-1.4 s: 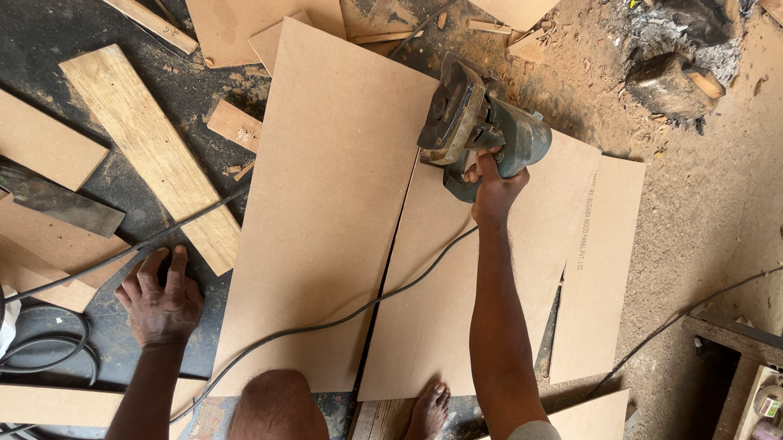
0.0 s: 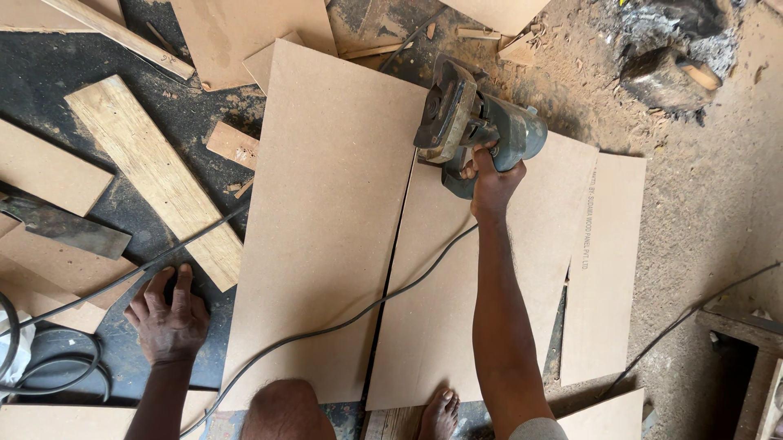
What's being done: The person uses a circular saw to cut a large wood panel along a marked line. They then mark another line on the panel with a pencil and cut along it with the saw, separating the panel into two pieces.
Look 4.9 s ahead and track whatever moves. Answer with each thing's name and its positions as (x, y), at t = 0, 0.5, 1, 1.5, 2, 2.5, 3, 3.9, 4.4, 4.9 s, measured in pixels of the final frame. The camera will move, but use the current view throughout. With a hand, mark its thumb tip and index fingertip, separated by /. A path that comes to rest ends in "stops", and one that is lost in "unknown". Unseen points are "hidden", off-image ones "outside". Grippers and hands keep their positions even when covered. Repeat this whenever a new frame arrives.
green circular saw: (477, 127) (476, 122) (476, 118) (476, 125) (464, 210) (283, 178) (70, 155) (138, 98) (131, 93) (131, 93)
long rectangular MDF panel: (323, 226) (323, 226) (323, 226) (323, 226) (323, 226) (323, 226) (323, 226) (323, 226) (330, 224) (309, 218)
left hand: (189, 296)/(187, 268) (190, 295)/(187, 267) (192, 295)/(189, 266) (194, 293)/(190, 263) (205, 281)/(192, 253) (209, 275)/(194, 250) (213, 278)/(198, 255) (217, 285)/(203, 262) (203, 281)/(194, 259) (194, 274)/(186, 253)
right hand: (477, 150)/(486, 147) (481, 142)/(488, 140) (484, 135)/(491, 132) (486, 136)/(496, 130) (503, 214)/(510, 213) (355, 157)/(363, 165) (154, 116)/(176, 132) (231, 25)/(211, 68) (352, 290)/(392, 267) (355, 262)/(388, 244)

